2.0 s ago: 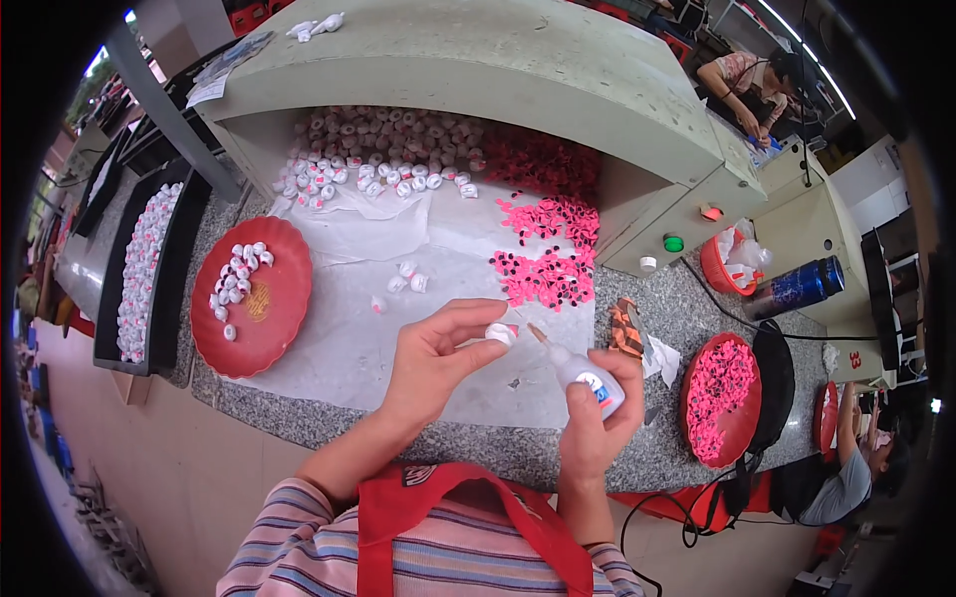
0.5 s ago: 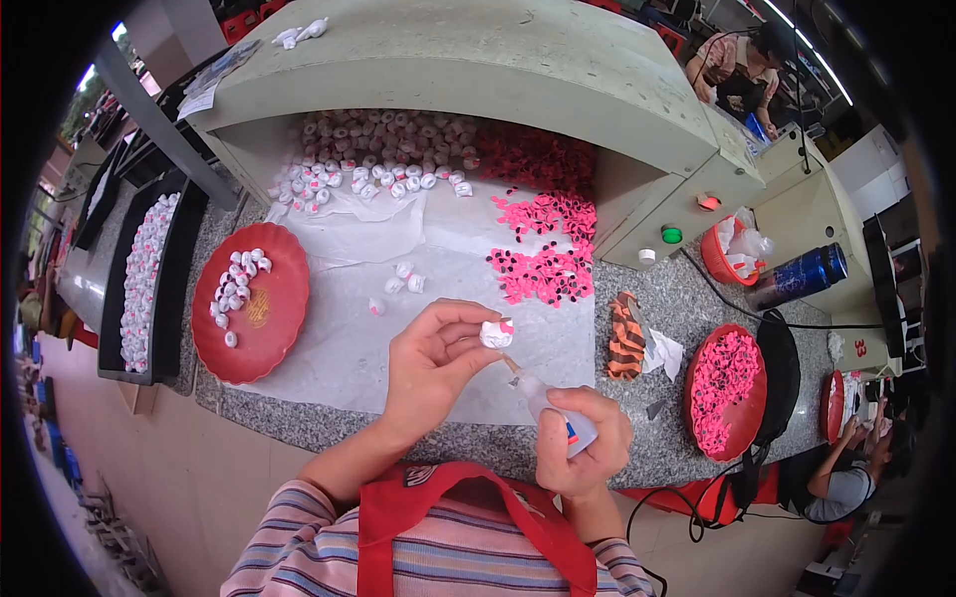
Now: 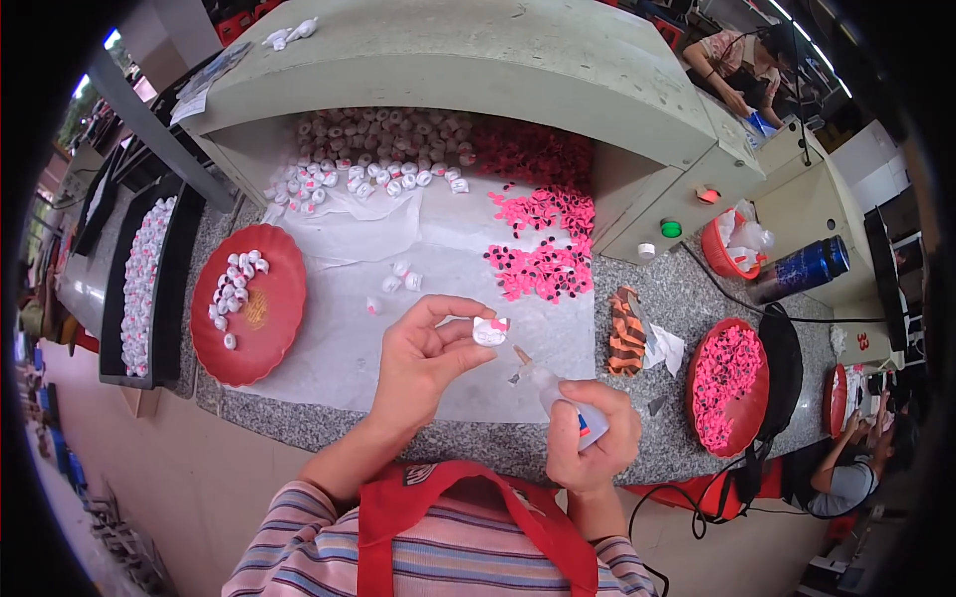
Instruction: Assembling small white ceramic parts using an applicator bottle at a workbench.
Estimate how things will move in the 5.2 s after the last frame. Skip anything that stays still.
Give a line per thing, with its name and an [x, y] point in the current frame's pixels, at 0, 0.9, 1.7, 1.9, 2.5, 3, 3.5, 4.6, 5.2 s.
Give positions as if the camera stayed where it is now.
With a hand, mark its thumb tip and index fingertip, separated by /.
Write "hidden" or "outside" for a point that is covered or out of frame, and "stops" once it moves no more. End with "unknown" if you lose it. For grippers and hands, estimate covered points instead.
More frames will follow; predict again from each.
translucent glue bottle: [569, 407] [532, 293] [603, 332] [581, 338] [563, 338] [550, 333] [552, 343] [556, 382] [545, 379]
small white ceramic part: [490, 330] [474, 330] [476, 327] [486, 331] [474, 340] [471, 336] [470, 336] [504, 361] [505, 352]
tiny pink and black piece: hidden hidden [546, 343] [546, 343] [545, 348] [539, 344] [534, 340] [511, 366] [511, 359]
left hand: [487, 353]/[478, 309] [471, 347]/[467, 312] [472, 346]/[473, 305] [480, 349]/[482, 306] [470, 353]/[473, 319] [466, 347]/[470, 316] [465, 348]/[469, 315] [495, 369]/[504, 348] [492, 350]/[498, 329]
right hand: [556, 400]/[572, 386] [519, 297]/[532, 291] [571, 342]/[577, 333] [561, 345]/[569, 331] [552, 347]/[553, 332] [531, 349]/[557, 335] [541, 349]/[545, 337] [513, 377]/[517, 354] [510, 365]/[520, 345]

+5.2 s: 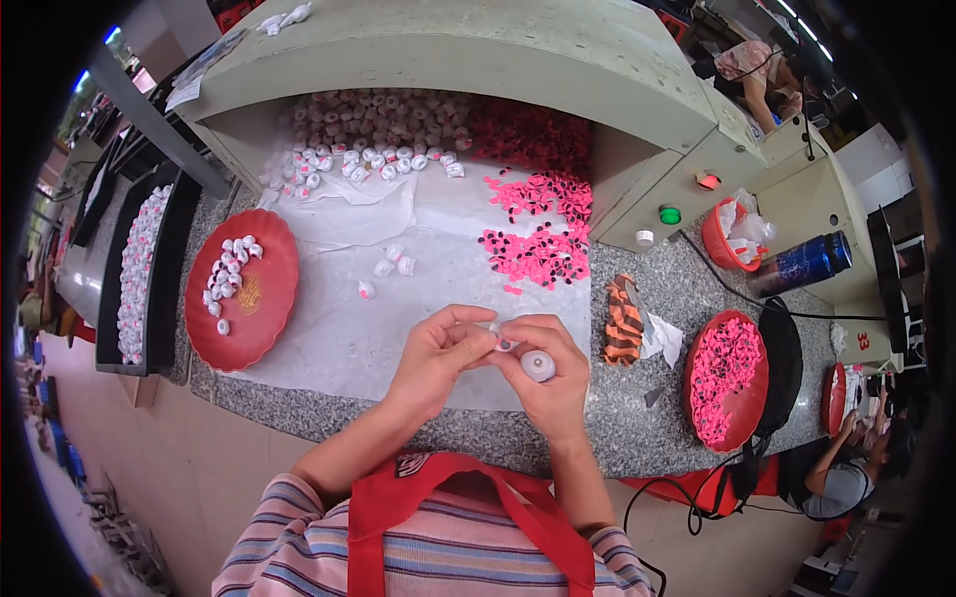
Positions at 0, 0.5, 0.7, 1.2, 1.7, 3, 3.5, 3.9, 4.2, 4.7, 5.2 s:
translucent glue bottle: [538, 366] [546, 354] [531, 343] [540, 331] [558, 345] [543, 402] [541, 406] [543, 408] [551, 406] [540, 407] [548, 334]
small white ceramic part: [497, 337] [497, 351] [480, 344] [308, 257] hidden hidden hidden hidden hidden hidden hidden
small white ceramic part: [394, 251] [394, 251] [394, 251] [394, 251] hidden [475, 321] [470, 320] [473, 322] [471, 323] [467, 326] [458, 310]
tiny pink and black piece: [503, 345] [500, 356] [483, 348] hidden hidden hidden hidden hidden hidden hidden hidden
left hand: [484, 335]/[491, 314] [488, 364]/[491, 335] [473, 356]/[476, 331] [323, 285]/[313, 261] [395, 249]/[389, 234] [477, 342]/[478, 298] [472, 341]/[472, 300] [470, 344]/[471, 298] [469, 345]/[469, 299] [467, 350]/[467, 303] [462, 334]/[459, 289]
right hand: [502, 350]/[512, 330] [501, 357]/[513, 343] [487, 348]/[498, 336] [499, 325]/[505, 318] [519, 344]/[530, 330] [526, 391]/[547, 375] [524, 392]/[539, 379] [526, 394]/[541, 380] [537, 392]/[551, 383] [524, 394]/[539, 383] [543, 336]/[542, 321]

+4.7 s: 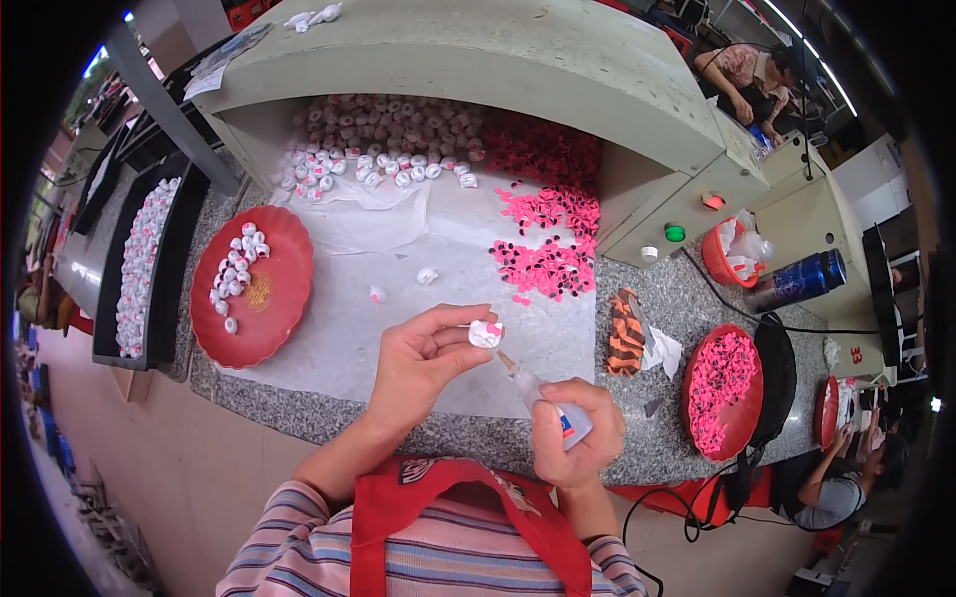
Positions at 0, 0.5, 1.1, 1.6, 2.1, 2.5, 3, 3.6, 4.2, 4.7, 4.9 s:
translucent glue bottle: [554, 412] [556, 344] [562, 354] [554, 365] [551, 367] [535, 347] [540, 354] [514, 335] [490, 334] [561, 342] [569, 344]
small white ceramic part: [485, 333] [475, 317] [486, 319] [493, 335] [496, 344] [479, 331] [482, 346] [459, 334] hidden hidden hidden
small white ceramic part: [378, 294] [378, 294] [378, 294] [378, 294] [378, 294] [378, 294] [378, 294] [378, 294] [381, 291] [485, 325] [472, 317]
tiny pink and black piece: [521, 300] [521, 300] [496, 342] [500, 339] [501, 349] [489, 334] [486, 350] [466, 336] hidden hidden hidden
left hand: [481, 356]/[483, 310] [476, 341]/[474, 297] [485, 336]/[486, 299] [487, 350]/[496, 317] [485, 350]/[496, 331] [474, 338]/[481, 313] [474, 358]/[480, 329] [455, 349]/[453, 322] [381, 297]/[379, 274] [466, 299]/[478, 311] [462, 299]/[478, 303]
right hand: [539, 399]/[554, 388] [552, 345]/[551, 331] [511, 341]/[516, 335] [505, 353]/[515, 339] [504, 360]/[510, 339] [489, 345]/[497, 327] [491, 355]/[496, 338] [470, 335]/[474, 324] [463, 343]/[478, 315] [544, 349]/[563, 313] [554, 349]/[573, 314]

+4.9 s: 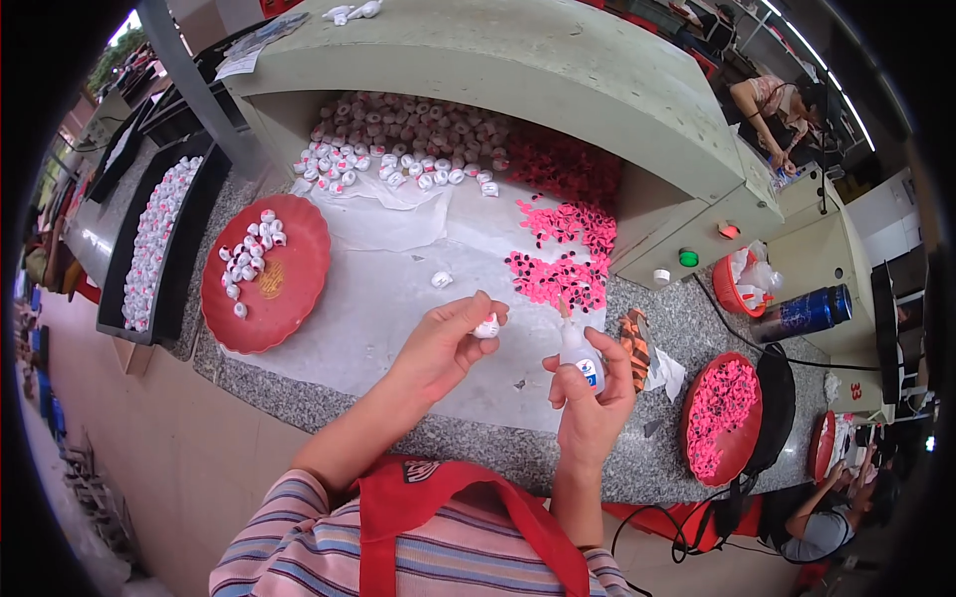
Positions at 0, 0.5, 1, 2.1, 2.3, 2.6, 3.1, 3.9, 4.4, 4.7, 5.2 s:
translucent glue bottle: [580, 360] [562, 414] [557, 411] [557, 419] [565, 417] [562, 422] [563, 422] [587, 395] [584, 309] [592, 324] [587, 336]
left hand: [478, 307]/[493, 312] [491, 352]/[492, 309] [492, 352]/[493, 315] [490, 358]/[492, 316] [490, 358]/[492, 316] [493, 358]/[494, 316] [496, 359]/[498, 319] [491, 353]/[491, 313] [479, 351]/[479, 316] unknown
right hand: [565, 363]/[586, 331] [543, 406]/[570, 385] [537, 401]/[563, 385] [542, 405]/[562, 394] [551, 403]/[568, 393] [546, 412]/[560, 400] [550, 413]/[566, 400] [578, 387]/[587, 371] [572, 314]/[585, 309] [574, 321]/[585, 317] [560, 330]/[567, 332]

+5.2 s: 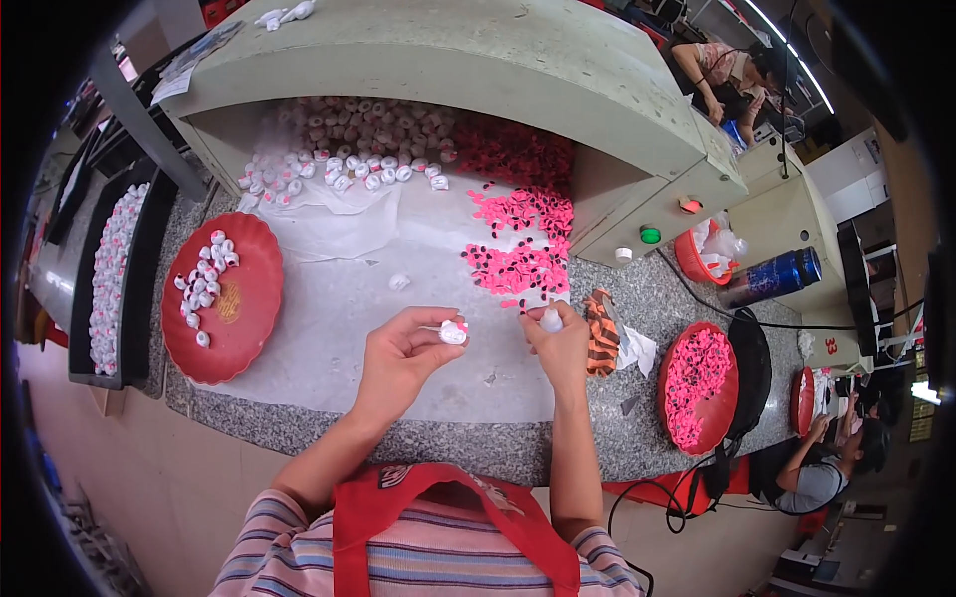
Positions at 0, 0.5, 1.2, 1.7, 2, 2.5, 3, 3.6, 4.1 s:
translucent glue bottle: [551, 321] [529, 363] [526, 363] [534, 373] [526, 365] [504, 344] [516, 346] [531, 412] [530, 405]
small white ceramic part: [453, 331] [467, 341] [475, 343] [484, 371] [478, 367] [281, 274] hidden hidden hidden
small white ceramic part: [399, 281] [399, 281] [399, 281] [399, 281] [399, 281] [399, 281] [433, 292] [459, 335] [459, 334]
tiny pink and black piece: [524, 312] [472, 350] [482, 346] [486, 377] [482, 371] hidden hidden hidden hidden
left hand: [454, 348]/[450, 314] [460, 357]/[466, 323] [469, 353]/[475, 330] [472, 376]/[479, 350] [464, 371]/[471, 353] [307, 296]/[302, 276] [421, 290]/[432, 270] [459, 355]/[458, 307] [457, 353]/[459, 307]
right hand: [523, 318]/[531, 319] [487, 357]/[491, 347] [482, 357]/[489, 341] [482, 382]/[498, 357] [480, 373]/[490, 356] [464, 339]/[478, 326] [509, 357]/[529, 330] [519, 408]/[531, 388] [513, 400]/[527, 382]

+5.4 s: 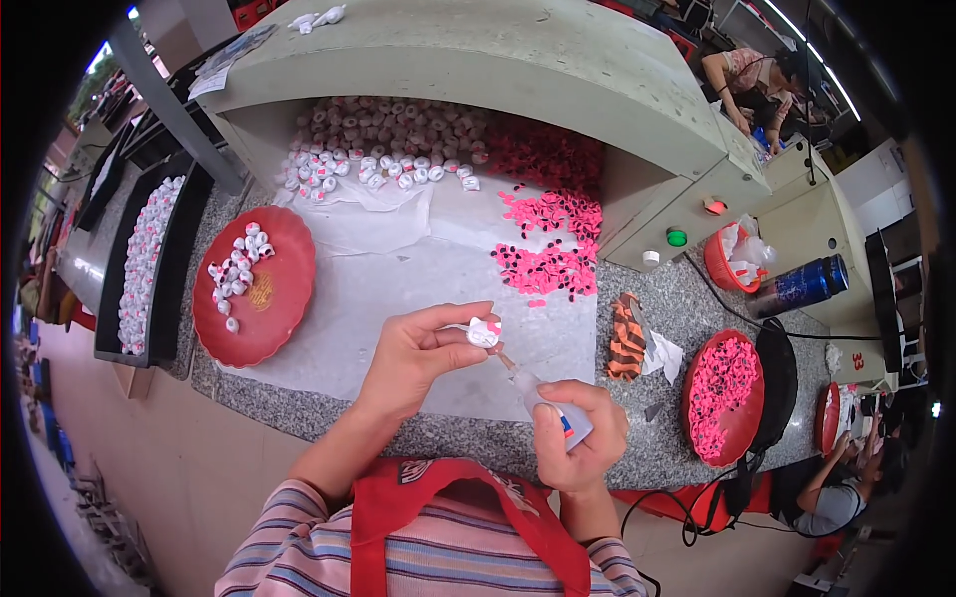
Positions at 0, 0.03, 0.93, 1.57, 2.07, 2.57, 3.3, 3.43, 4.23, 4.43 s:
translucent glue bottle: [554, 412] [554, 412] [563, 314] [583, 353] [559, 369] [571, 383] [567, 381] [569, 380] [524, 361] [562, 377]
small white ceramic part: [484, 331] [483, 331] [465, 325] [488, 328] [499, 356] [512, 361] [510, 374] [510, 375] hidden hidden
tiny pink and black piece: [536, 303] [536, 303] [536, 303] [548, 335] [507, 359] [520, 364] [512, 378] [512, 379] hidden hidden
left hand: [476, 356]/[483, 307] [476, 356]/[483, 307] [463, 348]/[466, 303] [486, 348]/[492, 306] [483, 374]/[503, 337] [503, 366]/[517, 346] [499, 381]/[509, 353] [498, 383]/[506, 355] [427, 150]/[406, 130] [449, 141]/[429, 115]
right hand: [540, 404]/[551, 390] [539, 404]/[550, 389] [559, 314]/[563, 307] [545, 344]/[549, 335] [509, 368]/[524, 359] [522, 374]/[530, 356] [516, 382]/[527, 361] [514, 383]/[526, 363] [487, 357]/[494, 350] [519, 366]/[526, 361]

